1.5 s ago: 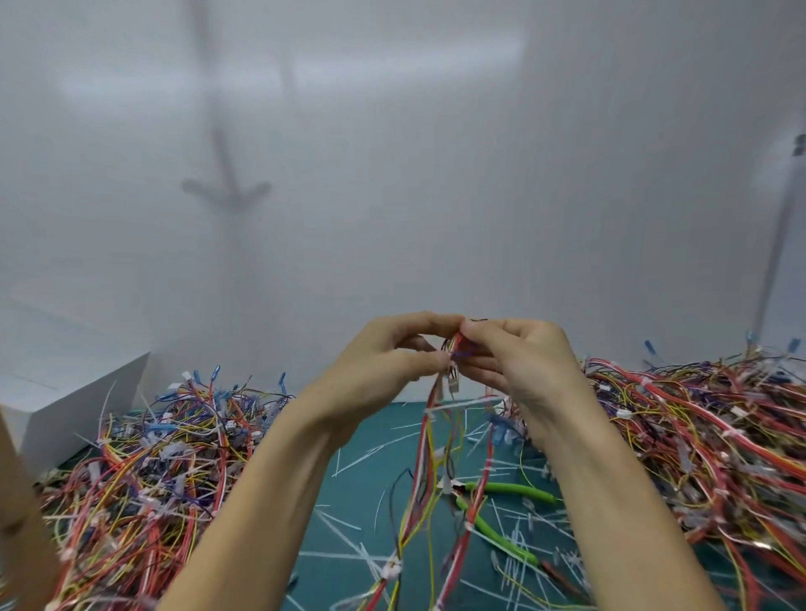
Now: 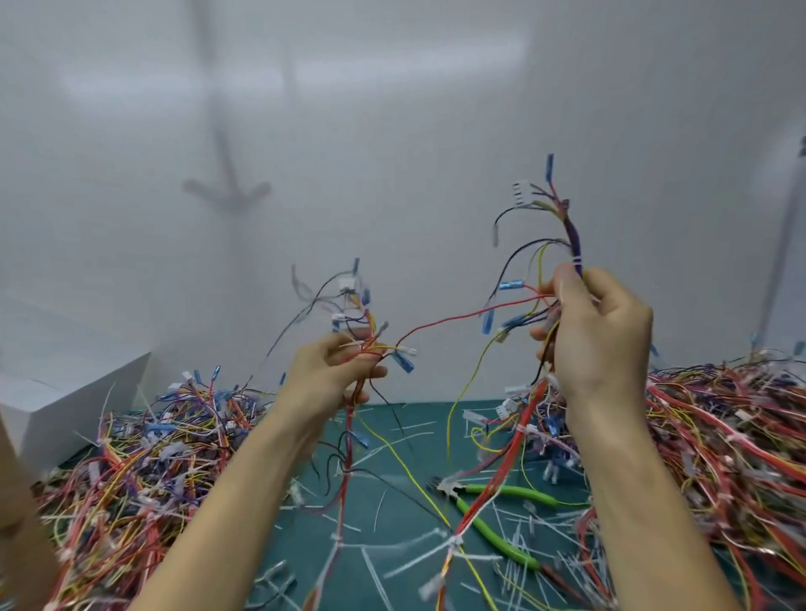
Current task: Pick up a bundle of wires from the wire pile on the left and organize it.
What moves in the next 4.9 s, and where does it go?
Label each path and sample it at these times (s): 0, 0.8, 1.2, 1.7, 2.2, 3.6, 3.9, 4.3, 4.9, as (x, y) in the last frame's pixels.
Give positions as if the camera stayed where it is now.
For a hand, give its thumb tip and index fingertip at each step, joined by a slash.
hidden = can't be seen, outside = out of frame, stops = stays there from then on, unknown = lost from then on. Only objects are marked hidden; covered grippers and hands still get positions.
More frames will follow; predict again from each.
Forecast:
multicolored wire harness with blue terminals: (542, 384) (552, 376) (540, 378) (530, 379) (477, 389) (507, 325) (528, 321) (512, 354) (473, 366)
multicolored wire harness with blue terminals: (349, 435) (271, 436) (283, 510) (287, 498) (301, 493) (261, 462) (286, 456) stops
left hand: (376, 357)/(373, 338) (273, 359)/(261, 339) (330, 415)/(354, 369) (412, 405)/(403, 430) (394, 336)/(372, 358) (310, 455)/(321, 446) (333, 481)/(344, 470) (377, 294)/(388, 280) (453, 284)/(454, 288)
right hand: (566, 265)/(542, 296) (604, 247)/(568, 270) (576, 243)/(547, 267) (554, 252)/(529, 275) (456, 300)/(449, 304) (504, 286)/(495, 277) (530, 282)/(519, 276) (515, 299)/(498, 277) (452, 317)/(450, 296)

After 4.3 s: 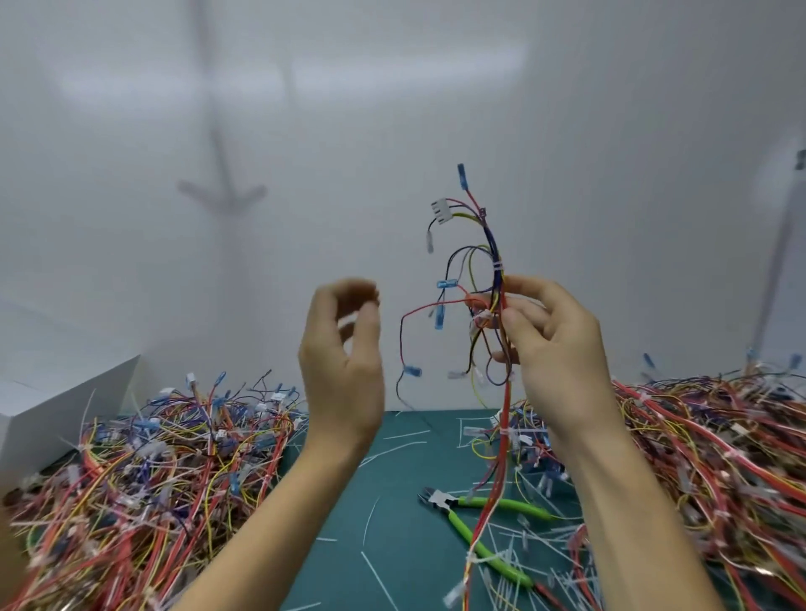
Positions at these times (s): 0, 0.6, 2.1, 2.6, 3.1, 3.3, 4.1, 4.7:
multicolored wire harness with blue terminals: (506, 365) (466, 377) (467, 376) (470, 365) (498, 354) (497, 353) (484, 355) (480, 357)
left hand: (370, 301)/(381, 287) (448, 293)/(449, 297) (440, 307)/(456, 294) (406, 313)/(408, 323) (371, 331)/(375, 361) (367, 330)/(367, 365) (387, 332)/(392, 326) (458, 333)/(452, 327)
right hand: (510, 308)/(493, 286) (446, 326)/(444, 304) (449, 311)/(436, 306) (469, 304)/(461, 297) (519, 290)/(510, 275) (517, 290)/(507, 276) (500, 289)/(495, 279) (490, 294)/(491, 282)

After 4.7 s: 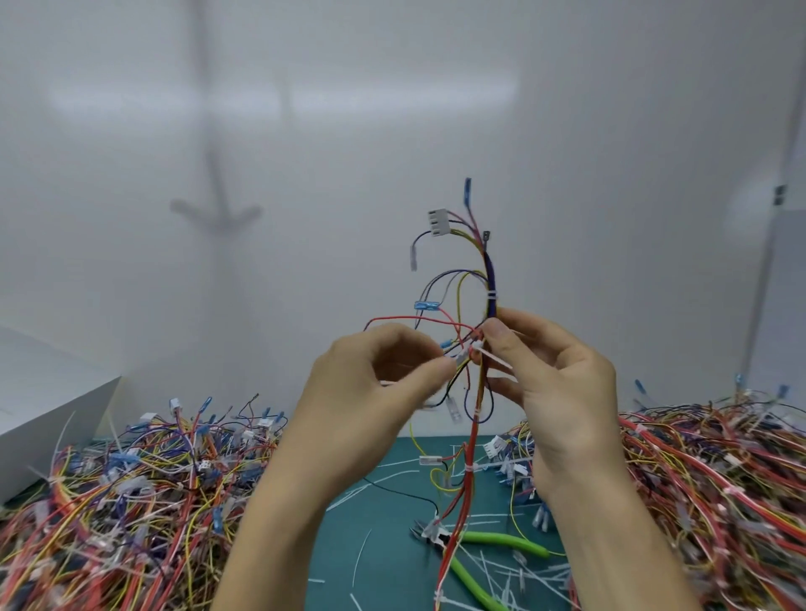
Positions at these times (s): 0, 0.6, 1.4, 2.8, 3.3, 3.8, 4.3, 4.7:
multicolored wire harness with blue terminals: (480, 391) (419, 391) (405, 382) (519, 340) (485, 315) (414, 373) (430, 351) (445, 340)
left hand: (457, 366)/(451, 359) (402, 341)/(410, 322) (369, 315)/(377, 289) (503, 420)/(488, 453) (461, 342)/(467, 355) (406, 322)/(417, 331) (382, 330)/(412, 337) (364, 369)/(406, 393)
right hand: (489, 325)/(491, 313) (427, 388)/(425, 372) (401, 427)/(404, 418) (533, 311)/(538, 306) (485, 321)/(497, 284) (454, 355)/(443, 361) (434, 373)/(416, 380) (456, 354)/(431, 349)

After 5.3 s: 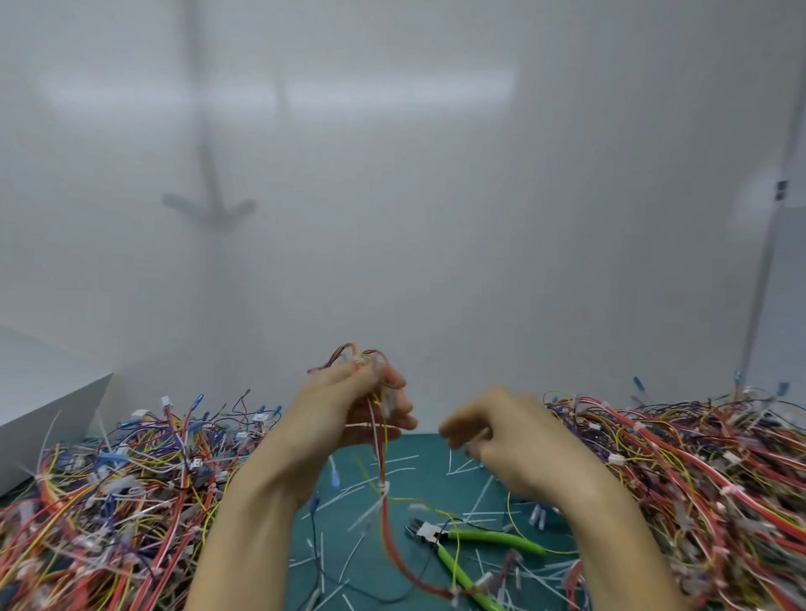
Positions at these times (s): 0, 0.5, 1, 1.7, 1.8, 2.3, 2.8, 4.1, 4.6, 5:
multicolored wire harness with blue terminals: (375, 409) (478, 411) (512, 400) (530, 397) (530, 397) (534, 391) (500, 394) (477, 339) (465, 375) (430, 386)
left hand: (383, 364)/(402, 384) (455, 451)/(483, 456) (376, 313)/(374, 315) (392, 374)/(405, 378) (387, 358)/(397, 368) (434, 429)/(418, 401) (398, 441)/(397, 447) (306, 335)/(337, 366) (327, 301)/(336, 294) (375, 313)/(382, 286)
right hand: (477, 440)/(437, 431) (454, 335)/(447, 357) (507, 312)/(487, 320) (528, 303)/(516, 315) (527, 304)/(514, 316) (545, 299)/(538, 303) (525, 317)/(508, 311) (556, 288)/(553, 286) (512, 300)/(499, 297) (441, 329)/(458, 341)

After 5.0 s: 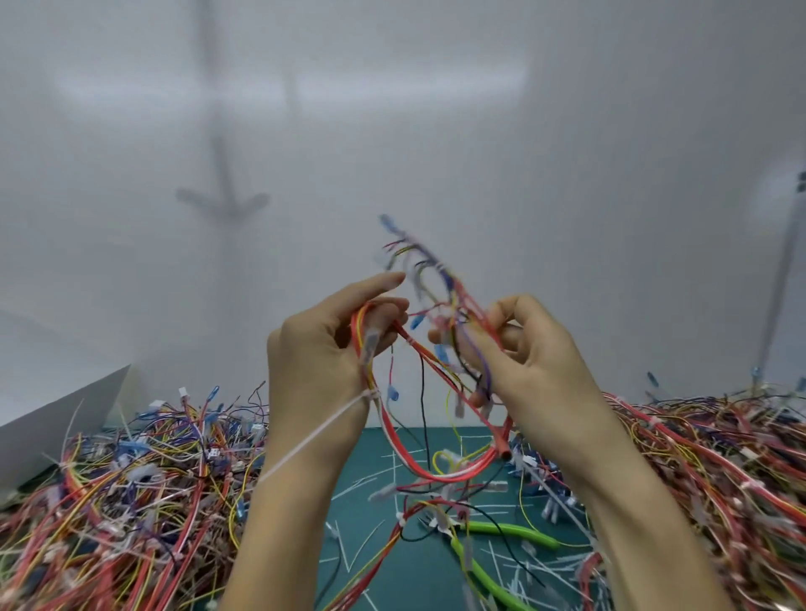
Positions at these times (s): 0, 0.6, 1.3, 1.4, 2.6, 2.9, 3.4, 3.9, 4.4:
multicolored wire harness with blue terminals: (447, 378) (467, 365) (521, 319) (514, 324) (506, 326) (504, 324) (500, 326) (485, 331) (445, 388)
multicolored wire harness with blue terminals: (371, 561) (371, 561) (371, 561) (371, 561) (261, 550) (238, 575) (167, 543) (200, 525) (176, 548)
left hand: (392, 305)/(399, 278) (420, 346)/(426, 337) (386, 512)/(363, 512) (357, 509)/(342, 495) (262, 372)/(292, 339) (268, 389)/(286, 358) (227, 345)/(263, 309) (300, 444)/(292, 411) (348, 452)/(367, 444)
right hand: (458, 321)/(474, 333) (480, 331)/(525, 336) (545, 296)/(576, 313) (539, 296)/(571, 312) (540, 303)/(582, 319) (539, 301)/(580, 315) (538, 301)/(580, 315) (523, 303)/(565, 319) (464, 339)/(503, 354)

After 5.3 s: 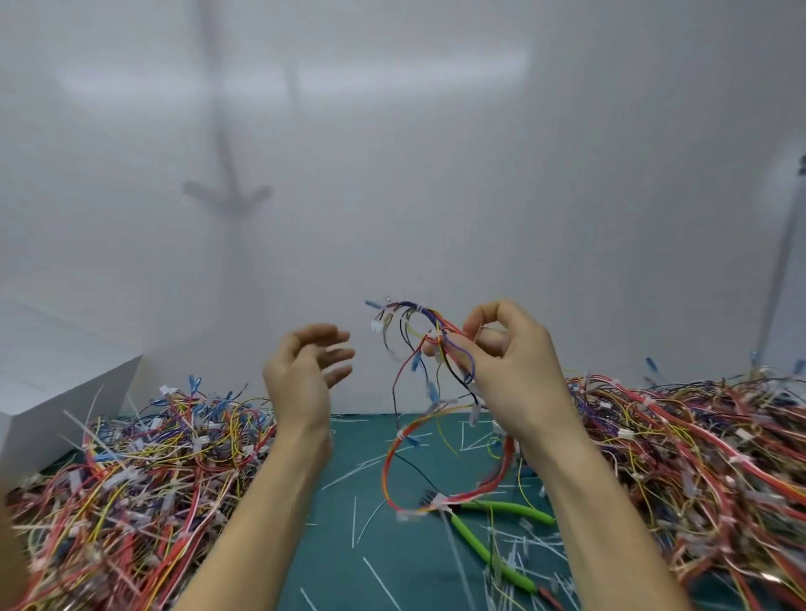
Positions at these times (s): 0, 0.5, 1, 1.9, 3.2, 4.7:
multicolored wire harness with blue terminals: (451, 403) (480, 375) (472, 372) (482, 356) (467, 374) (434, 372)
left hand: (320, 348)/(339, 332) (406, 345)/(386, 381) (352, 345)/(361, 343) (432, 225)/(433, 256) (427, 295)/(447, 303) (400, 316)/(401, 304)
right hand: (445, 330)/(462, 335) (501, 290)/(507, 281) (501, 315)/(512, 296) (470, 318)/(473, 295) (464, 304)/(450, 313) (477, 322)/(463, 324)

